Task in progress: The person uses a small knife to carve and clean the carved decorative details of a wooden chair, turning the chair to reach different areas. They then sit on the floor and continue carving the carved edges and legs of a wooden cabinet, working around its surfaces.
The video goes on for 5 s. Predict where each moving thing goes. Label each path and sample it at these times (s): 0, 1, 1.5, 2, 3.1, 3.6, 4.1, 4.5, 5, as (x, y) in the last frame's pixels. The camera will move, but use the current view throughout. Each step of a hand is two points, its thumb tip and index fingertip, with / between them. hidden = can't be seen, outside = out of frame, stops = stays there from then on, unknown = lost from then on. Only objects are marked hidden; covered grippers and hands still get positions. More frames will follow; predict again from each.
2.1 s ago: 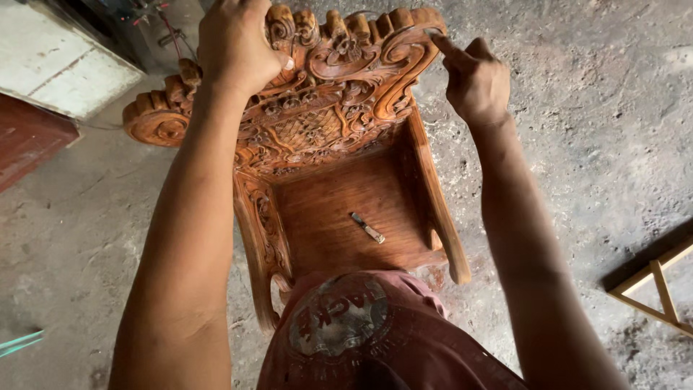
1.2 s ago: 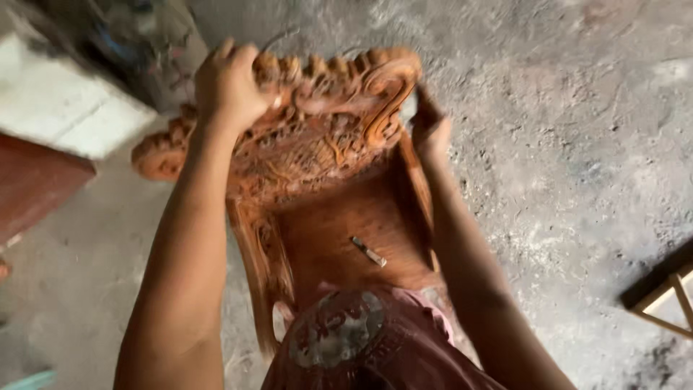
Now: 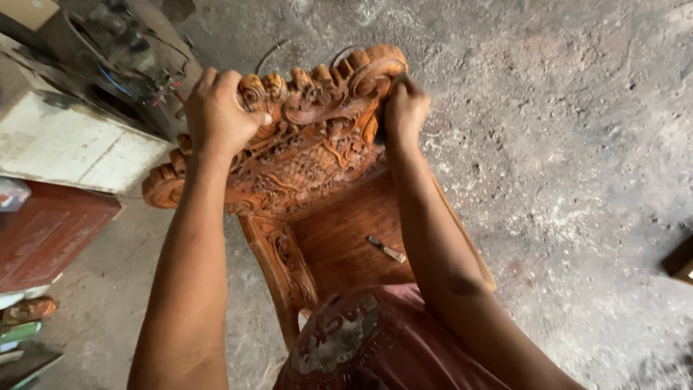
small dark-handled carving knife: (384, 117) (366, 111) (349, 116) (336, 100) (324, 85) (312, 87) (322, 91) (318, 95) (313, 100)
left hand: (263, 113)/(240, 88) (255, 105)/(230, 79) (261, 99)/(236, 76) (261, 94)/(236, 68) (251, 82)/(231, 46) (247, 88)/(232, 58) unknown
right hand: (398, 91)/(383, 83) (383, 76)/(370, 78) (348, 115)/(339, 96) (343, 110)/(331, 86) (339, 84)/(313, 78) (325, 84)/(301, 84) (343, 86)/(312, 84) (346, 81)/(312, 78) (326, 108)/(309, 92)

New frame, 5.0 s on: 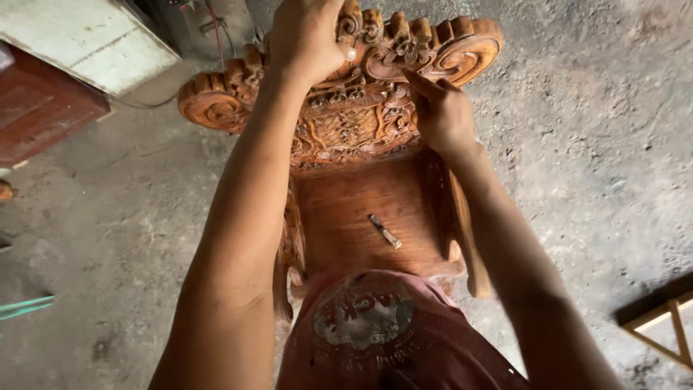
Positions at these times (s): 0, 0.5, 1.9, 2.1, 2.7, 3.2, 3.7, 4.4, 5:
small dark-handled carving knife: (407, 76) (396, 74) (410, 70) (412, 63) (404, 71) (411, 190) (453, 226) (405, 234) (406, 281)
left hand: (353, 45)/outside (346, 41)/outside (348, 47)/(333, 7) (349, 48)/(339, 1) (350, 42)/outside (341, 1)/outside (301, 206)/(289, 216) (297, 299)/(295, 294) (289, 314)/(284, 293)
right hand: (416, 90)/(407, 67) (399, 91)/(397, 67) (407, 81)/(408, 56) (415, 78)/(410, 55) (407, 84)/(405, 56) (414, 204)/(409, 180) (451, 233)/(448, 220) (407, 238)/(401, 226) (414, 294)/(407, 276)

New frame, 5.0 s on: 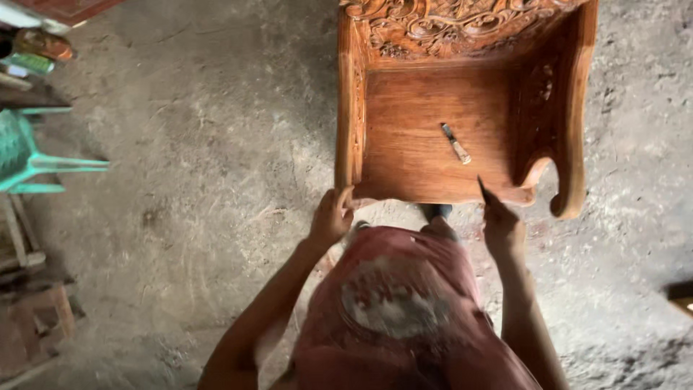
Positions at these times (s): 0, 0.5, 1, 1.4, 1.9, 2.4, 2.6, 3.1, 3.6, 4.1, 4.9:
small dark-handled carving knife: (484, 194) (419, 193) (397, 74) (376, 64) (385, 50) (391, 45) (394, 49) (388, 50) (418, 53) (401, 55) (447, 53)
left hand: (351, 207)/(350, 184) (364, 124)/(370, 90) (365, 113)/(355, 113) (365, 126)/(371, 112) (369, 123)/(366, 120) (371, 122)/(371, 112) (370, 120)/(367, 114) (370, 116)/(364, 113) stops
right hand: (491, 209)/(486, 189) (424, 208)/(424, 190) (397, 83)/(403, 67) (372, 59)/(381, 46) (381, 54)/(393, 41) (388, 50)/(395, 35) (393, 49)/(398, 34) (395, 55)/(398, 41) (406, 58)/(414, 47) (408, 59)/(411, 48) (442, 53)/(445, 41)

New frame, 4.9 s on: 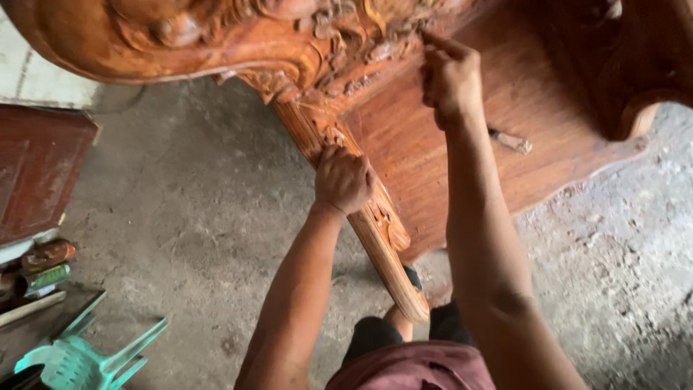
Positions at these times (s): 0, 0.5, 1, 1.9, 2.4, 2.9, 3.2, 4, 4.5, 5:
small dark-handled carving knife: (424, 46) (422, 39) (421, 43) (411, 64) (426, 40) (429, 32) (423, 34) (479, 211) outside outside
left hand: (369, 166)/(361, 171) (371, 169)/(361, 172) (370, 168)/(360, 173) (370, 168)/(360, 172) (371, 168)/(359, 173) (371, 169)/(361, 173) (370, 168)/(360, 173) (370, 158)/(360, 161) (419, 206)/(423, 197) outside
right hand: (418, 51)/(411, 31) (428, 49)/(426, 26) (424, 50)/(419, 32) (421, 60)/(416, 37) (431, 47)/(425, 20) (435, 42)/(432, 17) (436, 44)/(434, 19) (480, 227)/(481, 208) outside outside

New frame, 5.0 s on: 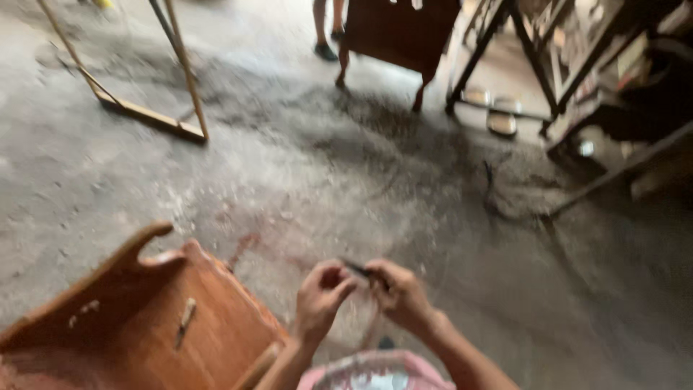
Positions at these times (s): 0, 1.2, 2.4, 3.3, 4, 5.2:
small dark-handled carving knife: (358, 270) (465, 120) (527, 33) outside outside (562, 8)
left hand: (350, 283)/(343, 272) (449, 136)/(451, 138) (481, 68)/(479, 73) (515, 16)/(506, 19) (516, 6)/(513, 7) (527, 28)/(526, 28)
right hand: (375, 279)/(368, 270) (470, 128)/(472, 123) (531, 38)/(531, 35) (538, 1)/(541, 1) outside (565, 12)/(566, 8)

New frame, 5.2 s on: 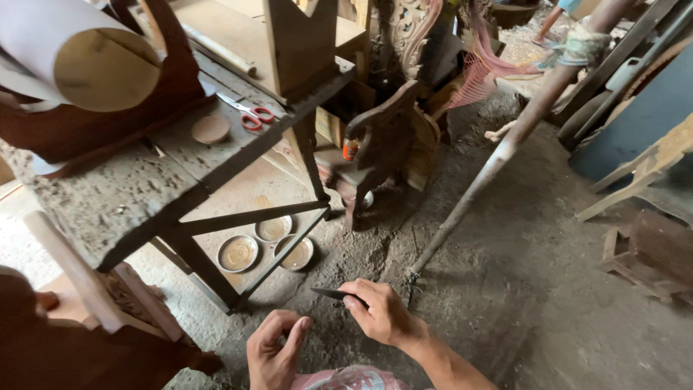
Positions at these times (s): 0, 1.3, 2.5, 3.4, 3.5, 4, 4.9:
small dark-handled carving knife: (336, 295) (270, 383) outside outside outside outside outside
left hand: (304, 323)/(301, 322) outside outside outside outside outside outside
right hand: (348, 298)/(341, 290) (284, 375)/(269, 374) outside outside outside outside outside

